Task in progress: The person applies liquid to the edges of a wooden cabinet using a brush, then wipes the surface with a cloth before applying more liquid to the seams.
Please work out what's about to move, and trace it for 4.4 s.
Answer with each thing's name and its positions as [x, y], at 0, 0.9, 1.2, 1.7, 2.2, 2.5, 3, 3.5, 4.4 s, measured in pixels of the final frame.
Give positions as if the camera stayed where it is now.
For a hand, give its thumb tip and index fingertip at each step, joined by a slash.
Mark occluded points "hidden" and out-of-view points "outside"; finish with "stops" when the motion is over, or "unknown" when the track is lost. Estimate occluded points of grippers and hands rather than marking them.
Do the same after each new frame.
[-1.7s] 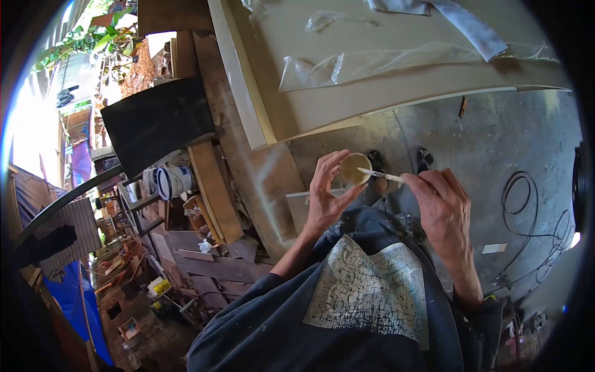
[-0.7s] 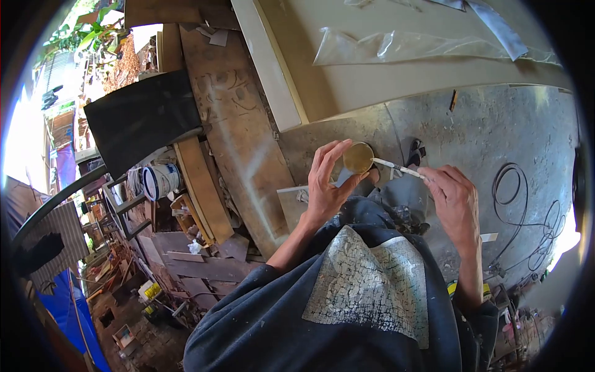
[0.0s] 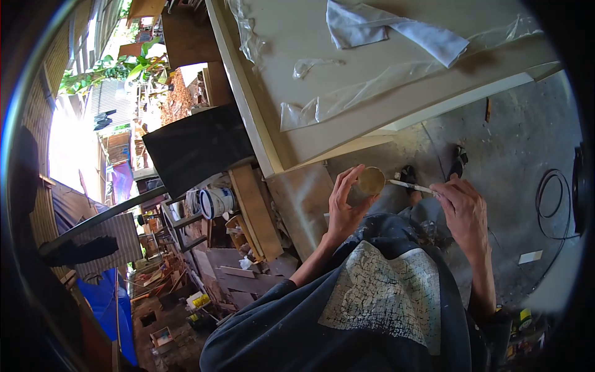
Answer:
small clear cup of yellowish liquid: [371, 181] [351, 184] [349, 188] [343, 190] stops
thin white paintbrush: [418, 188] [378, 185] [370, 175] [365, 176] [364, 176] [362, 178] [361, 179] [361, 179] [361, 185]
left hand: [377, 197]/[364, 165] [360, 199]/[343, 173] [357, 202]/[340, 178] [352, 203]/[334, 181] stops
right hand: [440, 195]/[437, 186] [397, 197]/[393, 189] [385, 187]/[383, 180] [376, 188]/[375, 182] [374, 190]/[372, 184] stops

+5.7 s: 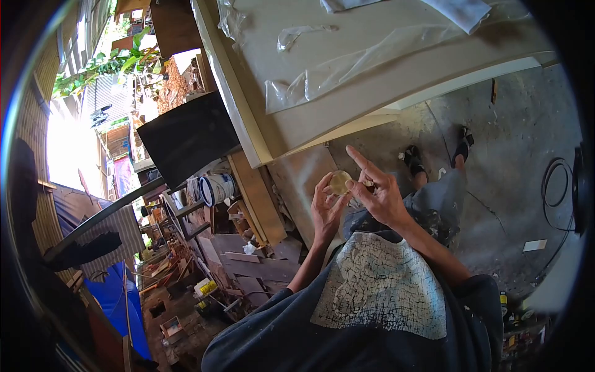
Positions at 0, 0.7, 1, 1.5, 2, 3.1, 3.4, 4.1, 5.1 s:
small clear cup of yellowish liquid: [339, 182] [332, 185] [334, 185] [337, 185] [335, 185] [337, 175] [332, 173] [331, 188] [399, 219]
thin white paintbrush: [361, 185] [332, 187] [320, 184] [345, 182] [341, 193] [384, 177] [369, 181] [388, 174] [390, 183]
left hand: [347, 195]/[331, 174] [346, 198]/[330, 178] [345, 200]/[330, 181] [346, 198]/[330, 179] [347, 199]/[330, 178] [348, 188]/[327, 166] [343, 185]/[321, 164] [347, 199]/[321, 179] [413, 237]/[383, 206]
right hand: [354, 190]/[350, 147] [334, 182]/[348, 133] [332, 181]/[347, 135] [349, 183]/[355, 136] [341, 189]/[343, 140] [399, 189]/[394, 173] [390, 187]/[383, 178] [410, 181]/[401, 172] [419, 188]/[408, 188]

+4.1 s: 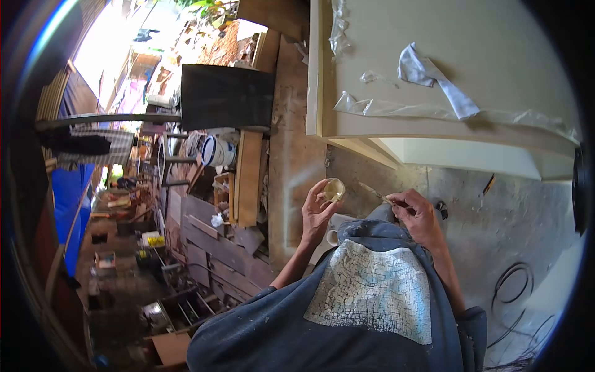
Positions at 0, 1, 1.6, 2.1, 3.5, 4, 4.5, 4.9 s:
small clear cup of yellowish liquid: [333, 191] [377, 230] [361, 212] [373, 216] [374, 216] [370, 207] stops
thin white paintbrush: [381, 197] [379, 204] [421, 210] [413, 219] [424, 200] [429, 194] [432, 190] [434, 188]
left hand: [341, 204]/[328, 181] [383, 247]/[369, 216] [373, 226]/[349, 201] [384, 229]/[359, 205] [385, 231]/[360, 203] [383, 224]/[356, 195] stops
right hand: [394, 208]/[391, 199] [399, 217]/[391, 214] [419, 214]/[412, 203] [403, 224]/[399, 215] [421, 200]/[417, 198] [427, 195]/[418, 189] [432, 190]/[424, 183] [436, 186]/[429, 179]

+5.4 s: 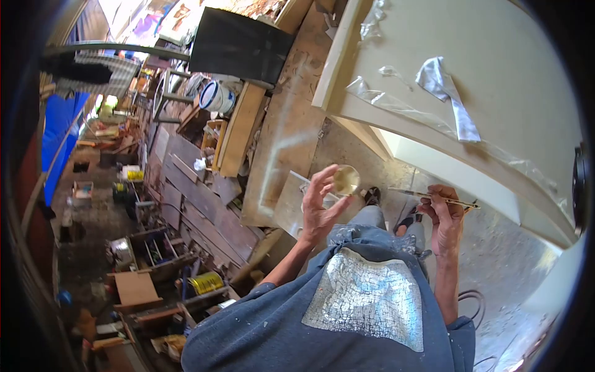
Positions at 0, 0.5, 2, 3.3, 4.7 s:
small clear cup of yellowish liquid: [344, 180] [323, 153] [318, 143] [319, 143] [340, 158]
thin white paintbrush: [431, 197] [396, 201] [349, 161] [347, 159] [348, 165]
left hand: [351, 197]/[335, 165] [327, 171]/[318, 139] [317, 153]/[318, 133] [319, 153]/[319, 133] [336, 169]/[340, 144]
right hand: [435, 194]/[429, 189] [390, 199]/[388, 193] [346, 176]/[350, 167] [344, 174]/[348, 164] [353, 188]/[358, 171]

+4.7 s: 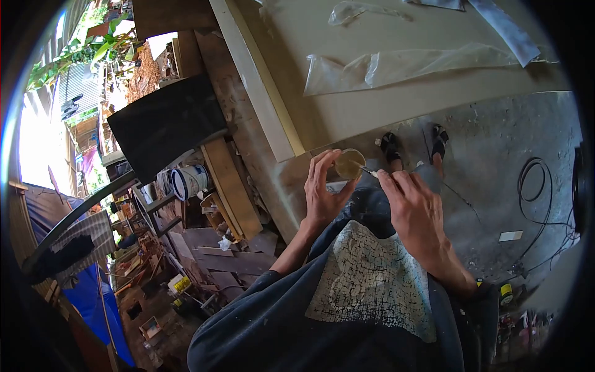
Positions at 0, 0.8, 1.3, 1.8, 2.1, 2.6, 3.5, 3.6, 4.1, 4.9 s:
small clear cup of yellowish liquid: [350, 165] [352, 165] [352, 164] [353, 164] [354, 164] [350, 162] [329, 162] stops
thin white paintbrush: [368, 171] [368, 170] [386, 174] [387, 173] [388, 172] [392, 172] [363, 163] stops
left hand: [355, 179]/[338, 151] [356, 179]/[340, 152] [354, 178]/[340, 150] [355, 178]/[343, 149] [356, 179]/[344, 148] [353, 177]/[342, 146] [336, 177]/[320, 151] stops
right hand: [393, 193]/[385, 171] [394, 189]/[387, 170] [411, 188]/[402, 172] [412, 187]/[402, 171] [416, 188]/[405, 173] [420, 185]/[409, 171] [375, 185]/[373, 174] stops

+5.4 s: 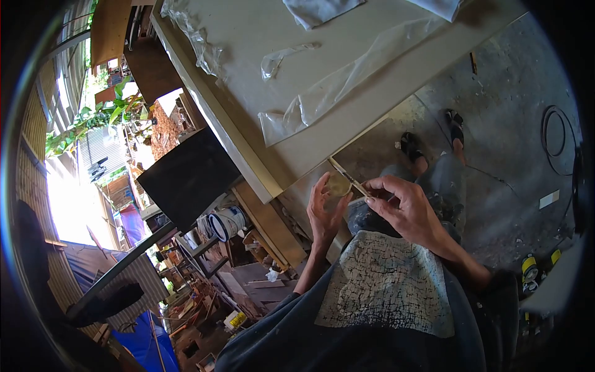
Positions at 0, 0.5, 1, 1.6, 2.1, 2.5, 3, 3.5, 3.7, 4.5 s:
thin white paintbrush: [355, 183] [354, 183] [361, 176] [359, 179] [358, 181] [351, 186] [348, 186] [342, 192] [350, 187] [343, 193]

